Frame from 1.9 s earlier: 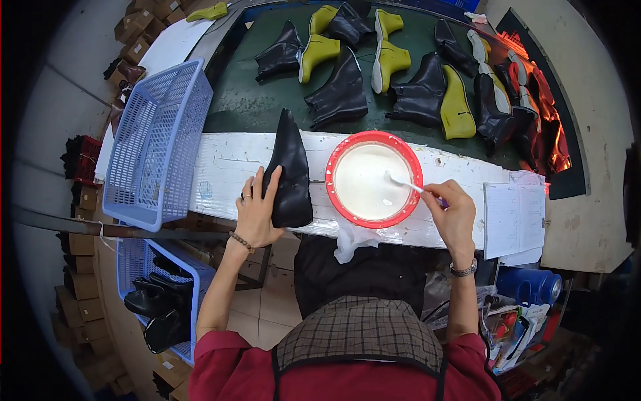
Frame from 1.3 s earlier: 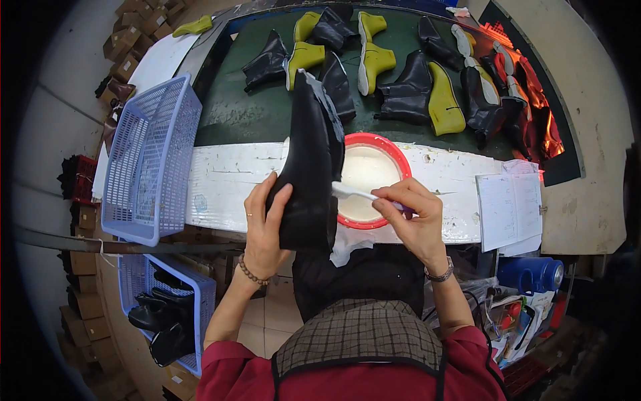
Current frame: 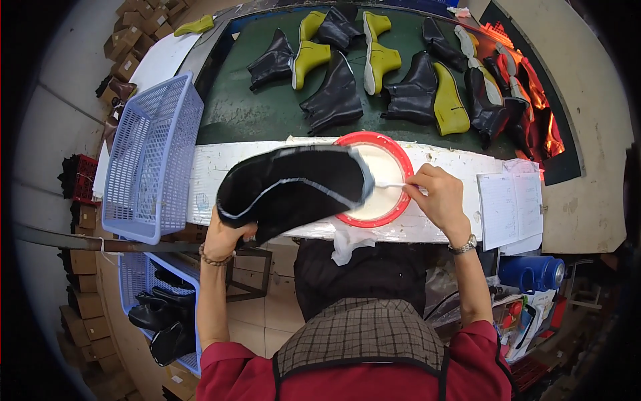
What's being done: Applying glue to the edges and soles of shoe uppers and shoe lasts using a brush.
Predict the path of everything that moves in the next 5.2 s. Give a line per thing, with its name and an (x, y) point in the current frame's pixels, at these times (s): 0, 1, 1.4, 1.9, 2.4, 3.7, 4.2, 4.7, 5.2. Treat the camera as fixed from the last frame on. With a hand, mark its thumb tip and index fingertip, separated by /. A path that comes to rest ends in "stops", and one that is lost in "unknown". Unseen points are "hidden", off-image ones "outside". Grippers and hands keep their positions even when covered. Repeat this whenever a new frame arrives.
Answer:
white and purple glue toothbrush: (399, 185) (350, 167) (322, 171) (375, 119) (444, 154) (437, 163) (440, 167) (442, 148) (448, 140)
black leather boot upper: (290, 190) (324, 224) (352, 242) (301, 195) (236, 106) (278, 107) stops
black leather boot upper: (271, 62) (271, 62) (271, 62) (271, 62) (271, 62) (271, 62) (276, 33) (291, 44) (291, 44)
left hand: (251, 227)/(250, 196) (271, 246)/(288, 214) (296, 254)/(325, 230) (271, 238)/(284, 214) (238, 139)/(234, 132) (258, 80)/(237, 80) (275, 53)/(276, 52) (177, 176)/(178, 183) (169, 350)/(154, 363)
right hand: (411, 184)/(412, 178) (366, 170)/(364, 160) (343, 164)/(339, 152) (359, 183)/(379, 119) (427, 161)/(428, 163) (419, 174)/(426, 169) (423, 179)/(429, 174) (432, 157)/(432, 154) (436, 154)/(439, 163)

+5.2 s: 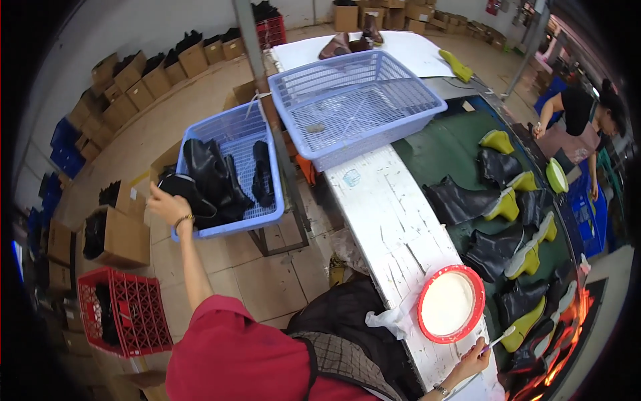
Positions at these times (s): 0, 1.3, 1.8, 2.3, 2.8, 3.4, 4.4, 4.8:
white and purple glue toothbrush: (497, 341) (453, 339) (473, 312) (446, 314) (453, 333) (448, 315) (460, 324) (474, 308)
black leather boot upper: (186, 196) (402, 214) (418, 288) (445, 250) (415, 236) (456, 255) (451, 241) (411, 257)
left hand: (172, 198)/(150, 185) (408, 211)/(415, 192) (427, 268)/(434, 258) (444, 229)/(448, 221) (371, 263)/(409, 213) (401, 262)/(426, 241) (403, 228)/(417, 205) (372, 222)/(386, 207)
right hand: (483, 340)/(476, 346) (454, 346)/(459, 344) (472, 322)/(481, 317) (446, 324)/(455, 319) (455, 340)/(459, 340) (449, 325)/(457, 320) (459, 331)/(463, 329) (474, 317)/(482, 312)

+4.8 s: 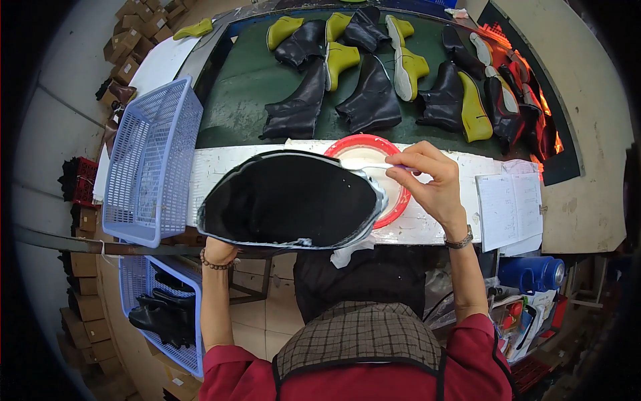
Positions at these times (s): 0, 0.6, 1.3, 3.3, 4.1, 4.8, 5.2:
white and purple glue toothbrush: (386, 166) (369, 164) (388, 105) (436, 151) (385, 174) (388, 191) (399, 188)
black leather boot upper: (290, 200) (322, 223) (287, 192) (253, 57) stops
black leather boot upper: hidden hidden hidden (144, 300) (347, 258) (288, 221) (282, 214)
left hand: (241, 216)/(237, 193) (261, 220)/(279, 206) (274, 247)/(278, 233) (153, 309)/(155, 312) (290, 262)/(332, 244) (280, 219)/(282, 208) (278, 204)/(280, 192)
right hand: (397, 172)/(397, 160) (385, 166)/(384, 155) (398, 122)/(393, 115) (432, 164)/(430, 174) (356, 203)/(358, 160) (394, 193)/(393, 186) (409, 194)/(411, 185)

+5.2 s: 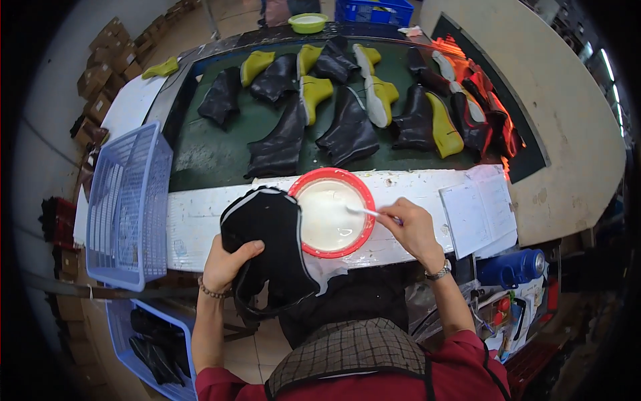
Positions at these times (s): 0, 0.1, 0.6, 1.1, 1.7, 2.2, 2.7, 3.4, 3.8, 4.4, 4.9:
white and purple glue toothbrush: (373, 213) (380, 210) (346, 201) (334, 212) (363, 206) (339, 211) (336, 207) (342, 206) (345, 196) (319, 195) (312, 194)
black leather boot upper: (266, 251) (273, 247) (281, 254) (245, 218) (238, 209) (259, 200) (273, 191) (253, 194) (251, 233) (268, 245) (277, 251)
left hand: (262, 242)/(262, 231) (266, 239)/(266, 229) (273, 243)/(274, 229) (232, 211)/(230, 200) (234, 252)/(220, 212) (252, 242)/(231, 223) (266, 237)/(241, 225) (230, 224)/(219, 204) (211, 271)/(208, 240) (220, 273)/(222, 243) (224, 277)/(229, 245)
right hand: (383, 217)/(383, 209) (387, 216)/(388, 211) (357, 205)/(355, 195) (344, 218)/(342, 209) (375, 211)/(376, 206) (353, 213)/(352, 205) (346, 213)/(346, 200) (352, 219)/(354, 212) (354, 200)/(353, 187) (333, 199)/(331, 188) (329, 199)/(324, 190)

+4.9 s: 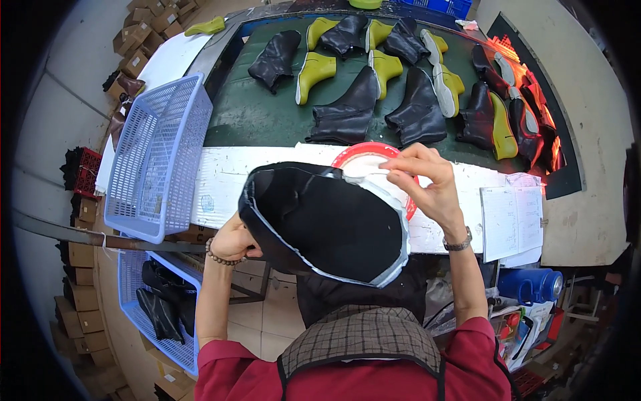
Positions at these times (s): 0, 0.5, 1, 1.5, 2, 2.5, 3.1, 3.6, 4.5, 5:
white and purple glue toothbrush: (376, 168) (371, 164) (383, 116) (439, 159) (436, 166) (433, 158) (433, 158) (428, 159) (434, 158) (431, 179)
black leather boot upper: (322, 223) (343, 231) (304, 187) (249, 77) (274, 56) (263, 97) (274, 98) stops
black leather boot upper: hidden hidden hidden hidden hidden hidden (176, 296) (172, 290) (140, 274) (263, 175)
left hand: (259, 243)/(271, 210) (276, 251)/(299, 217) (264, 234)/(273, 206) (262, 118)/(261, 117) (278, 88)/(274, 87) (252, 127)/(247, 111) (176, 290)/(153, 290) (163, 290)/(157, 284) (135, 308)/(130, 299) (239, 209)/(193, 209)
right hand: (393, 177)/(389, 167) (387, 168)/(383, 159) (395, 128)/(389, 118) (436, 168)/(432, 171) (426, 177)/(429, 175) (425, 169)/(428, 165) (430, 169)/(430, 181) (424, 171)/(423, 181) (430, 171)/(424, 177) (438, 183)/(436, 180)

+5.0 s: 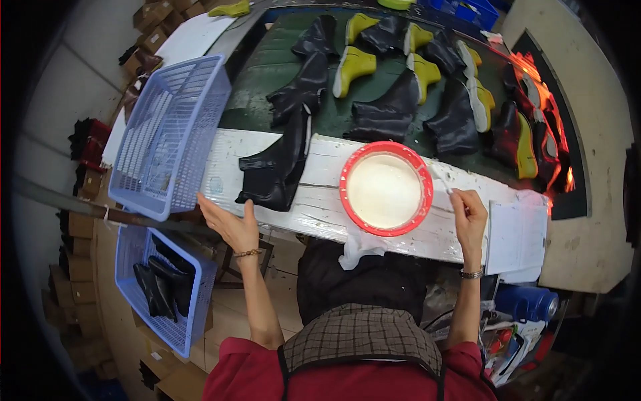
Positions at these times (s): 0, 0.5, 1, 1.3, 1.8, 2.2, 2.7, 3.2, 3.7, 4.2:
white and purple glue toothbrush: (448, 187) (417, 207) (405, 183) (394, 199) (413, 200) (423, 195) (392, 199) (410, 171) (370, 224) (403, 181)
black leather boot upper: (278, 165) (277, 158) (321, 226) (321, 193) (288, 173) (291, 184) (300, 163) (336, 170) (327, 131) (281, 185)
left hand: (249, 198)/(202, 194) (283, 153)/(271, 124) (331, 214)/(329, 209) (321, 171)/(322, 170) (301, 174)/(273, 135) (284, 239)/(274, 179) (276, 210)/(275, 171) (307, 207)/(309, 181) (312, 171)/(302, 141) (246, 217)/(247, 210)
right hand: (455, 193)/(453, 190) (427, 214)/(431, 210) (414, 193)/(417, 180) (402, 206)/(407, 195) (419, 204)/(423, 198) (428, 205)/(433, 196) (398, 209)/(401, 200) (413, 181)/(418, 171) (381, 230)/(383, 218) (410, 190)/(413, 182)

